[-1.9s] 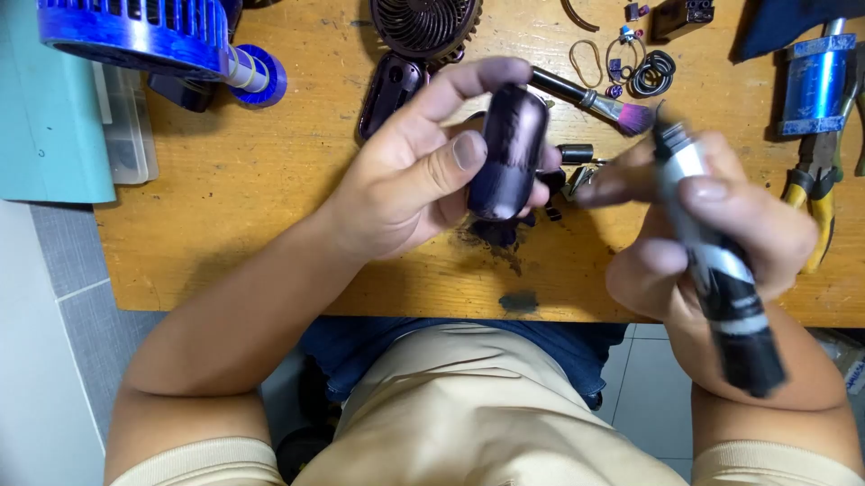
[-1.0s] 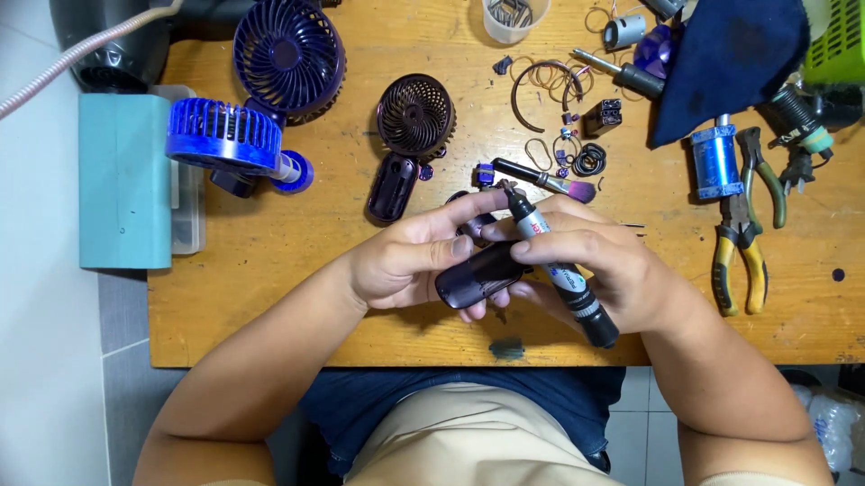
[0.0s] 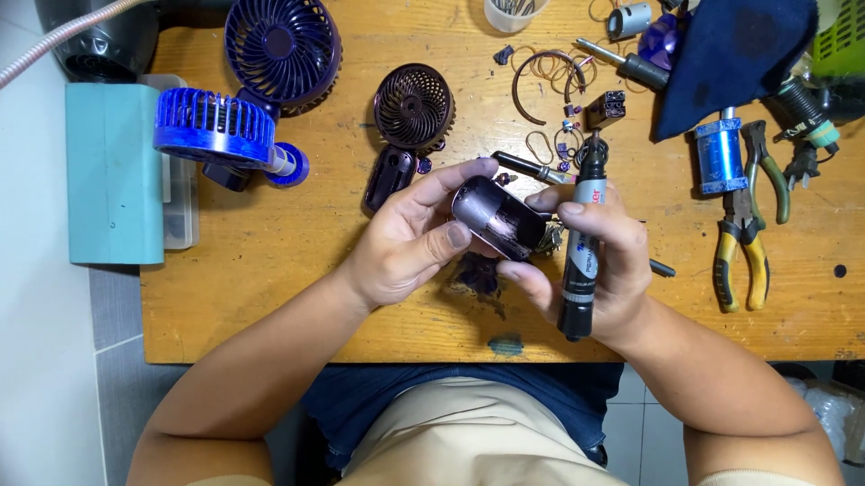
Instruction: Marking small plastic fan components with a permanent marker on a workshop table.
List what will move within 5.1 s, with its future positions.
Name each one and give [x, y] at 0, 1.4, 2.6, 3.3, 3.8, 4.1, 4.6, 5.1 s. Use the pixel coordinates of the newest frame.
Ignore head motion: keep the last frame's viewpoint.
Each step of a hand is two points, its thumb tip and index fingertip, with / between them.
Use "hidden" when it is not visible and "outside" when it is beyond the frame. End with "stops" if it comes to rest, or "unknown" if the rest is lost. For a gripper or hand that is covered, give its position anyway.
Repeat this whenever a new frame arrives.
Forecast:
dark purple fan handle shell: [499, 219] [467, 218] [451, 215] [458, 209] [458, 209] [460, 209] [463, 216] [464, 218]
black and grey permanent marker: [584, 240] [611, 244] [596, 248] [601, 245] [599, 239] stops
left hand: [465, 233]/[492, 168] [438, 203]/[453, 188] [456, 195]/[469, 172] [462, 192]/[474, 166] [462, 191]/[475, 172] [462, 190]/[473, 165] [467, 198]/[479, 174] [466, 199]/[481, 177]
right hand: [511, 270]/[569, 215] [558, 260]/[594, 221] [547, 246]/[544, 199] [550, 245]/[547, 198] [549, 242]/[540, 195] [535, 241]/[529, 198] [531, 246]/[522, 204] [538, 246]/[531, 200]

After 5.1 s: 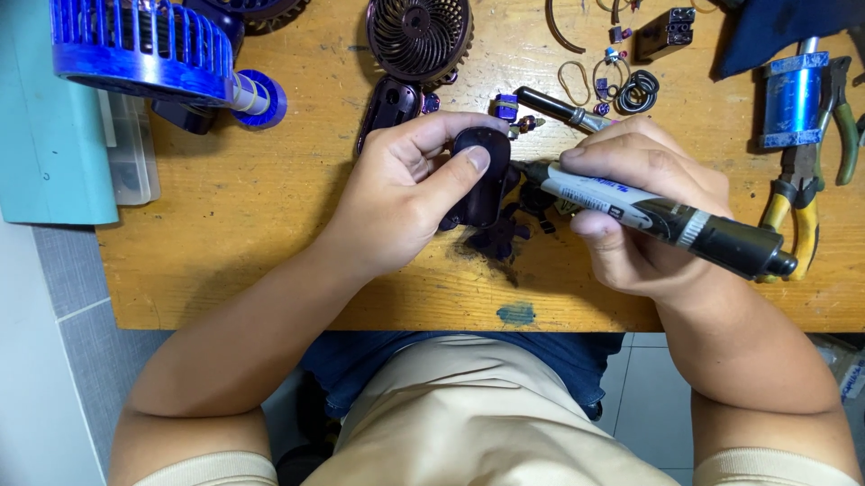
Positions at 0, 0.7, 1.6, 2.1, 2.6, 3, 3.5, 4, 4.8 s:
dark purple fan handle shell: [481, 177] [481, 175] [479, 175] [479, 174] [476, 171] [476, 169] [472, 166] stops
black and grey permanent marker: [655, 217] [654, 225] [656, 232] [651, 236] [648, 240] [650, 248] [641, 257] [643, 259] [626, 254]
left hand: [486, 153]/[506, 124] [486, 153]/[503, 122] [484, 150]/[502, 119] [482, 149]/[502, 121] [479, 146]/[498, 117] [480, 144]/[496, 113] [476, 140]/[493, 111] [474, 136]/[488, 105] [473, 138]/[485, 105]
right hand: [582, 221]/[571, 158] [581, 232]/[566, 172] [579, 241]/[564, 182] [569, 246]/[555, 190] [563, 252]/[551, 199] [569, 259]/[555, 202] [563, 265]/[549, 210] [562, 267]/[551, 206] [548, 263]/[538, 208]

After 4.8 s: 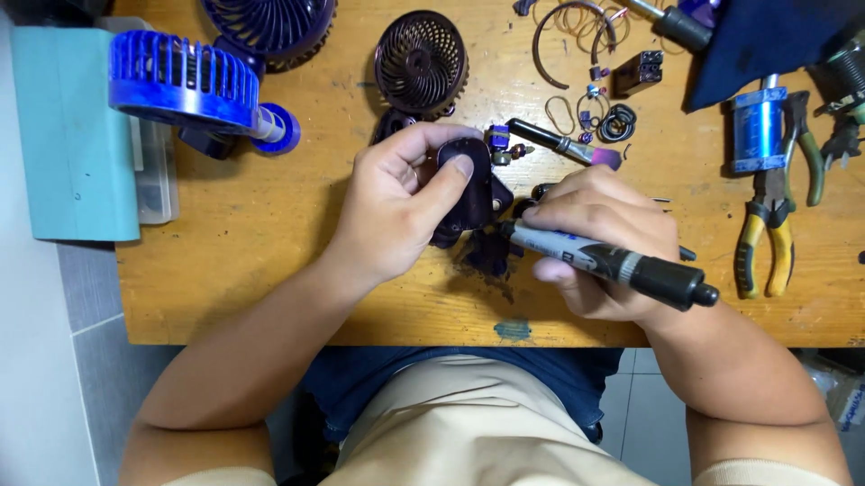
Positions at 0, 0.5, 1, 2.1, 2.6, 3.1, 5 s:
dark purple fan handle shell: [465, 184] [466, 186] [465, 183] [462, 173] [462, 173] [462, 173] [472, 166]
left hand: [468, 161]/[479, 133] [471, 165]/[481, 139] [467, 161]/[475, 136] [453, 146]/[456, 128] [454, 148]/[457, 130] [454, 148]/[457, 129] [467, 143]/[470, 120]
right hand: [536, 270]/[528, 223] [537, 262]/[527, 212] [548, 265]/[537, 211] [555, 268]/[547, 209] [551, 274]/[547, 222] [543, 280]/[536, 221] unknown

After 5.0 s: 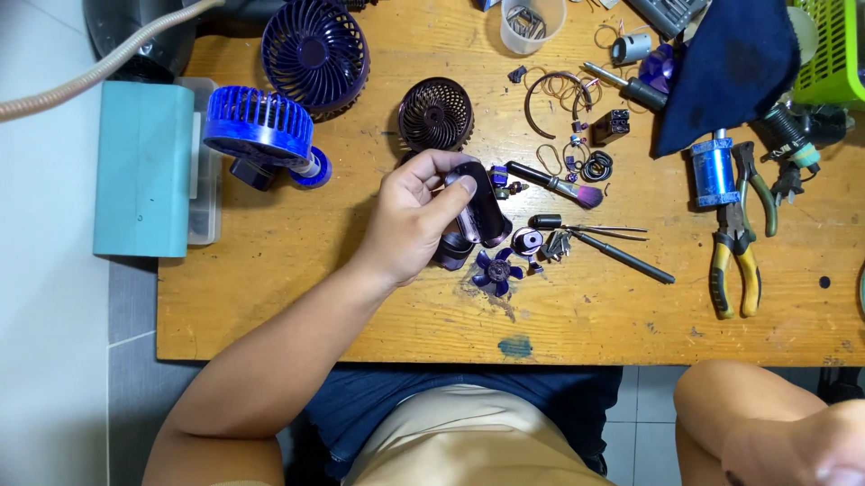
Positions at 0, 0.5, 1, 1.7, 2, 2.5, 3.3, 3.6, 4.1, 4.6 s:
dark purple fan handle shell: [476, 203] [475, 208] [467, 212] [485, 225] [494, 237] [506, 236] [511, 216] [510, 213] [501, 211] [484, 206]
black and grey permanent marker: hidden hidden [732, 358] [593, 225] [579, 217] [588, 209] [604, 195] [601, 198] [590, 208] [644, 262]
left hand: [472, 183]/[474, 166] [477, 189]/[481, 169] [472, 193]/[486, 168] [489, 217]/[507, 188] [499, 234]/[523, 190] [520, 277]/[513, 179] [508, 248]/[502, 180] [509, 249]/[502, 179] [496, 237]/[512, 182] [468, 207]/[507, 186]

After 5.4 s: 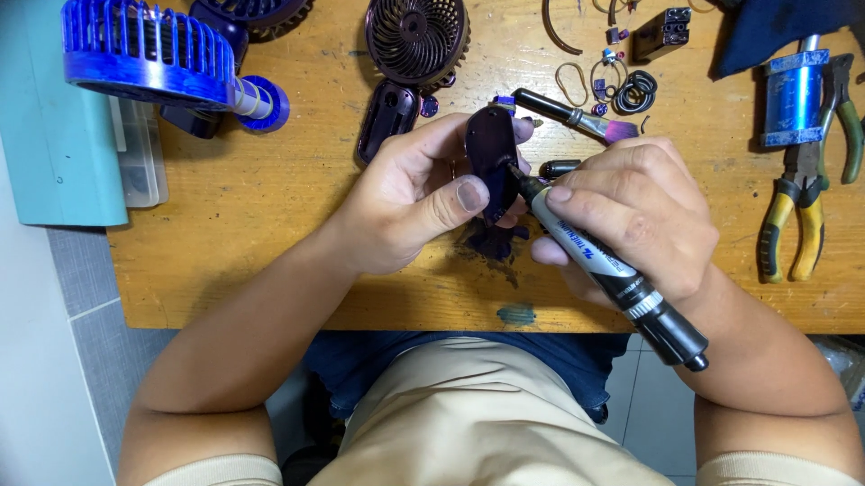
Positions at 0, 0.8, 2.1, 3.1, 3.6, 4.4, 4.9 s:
black and grey permanent marker: [611, 270] [603, 277] [683, 246] [688, 238] [677, 260] [662, 262] [665, 267]
left hand: [485, 192]/[523, 132] [492, 193]/[515, 128] [483, 200]/[529, 150] [484, 203]/[529, 142] [474, 184]/[520, 141] [476, 184]/[515, 98] [474, 184]/[513, 98]
right hand: [532, 249]/[550, 205] [525, 248]/[552, 201] [590, 234]/[590, 183] [591, 234]/[597, 178] [582, 249]/[579, 188] [568, 246]/[569, 194] [570, 255]/[570, 200]

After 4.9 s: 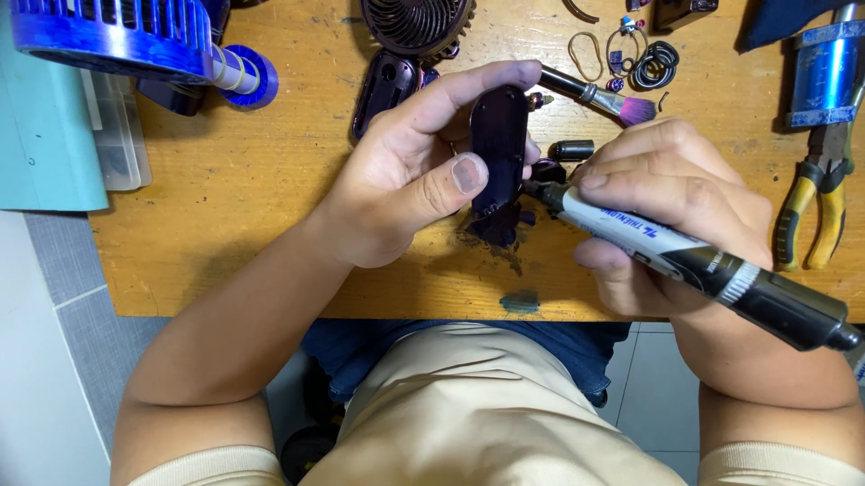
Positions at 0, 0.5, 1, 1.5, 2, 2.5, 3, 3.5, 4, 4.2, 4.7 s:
black and grey permanent marker: [692, 265] [682, 265] [681, 259] [667, 250] [665, 250] [666, 251] [664, 252] [670, 251] [668, 262] [661, 259] [660, 256]
left hand: [483, 171]/[525, 71] [481, 168]/[523, 76] [479, 164]/[519, 68] [478, 156]/[515, 60] [475, 155]/[513, 60] [476, 157]/[513, 61] [476, 157]/[516, 62] stops
right hand: [586, 249]/[586, 188] [579, 246]/[576, 187] [577, 244]/[574, 187] [569, 244]/[566, 190] [566, 245]/[563, 194] [565, 243]/[563, 196] [564, 248]/[561, 196] [569, 250]/[567, 200] [567, 257]/[561, 203] [560, 253]/[559, 208] [559, 252]/[555, 204]

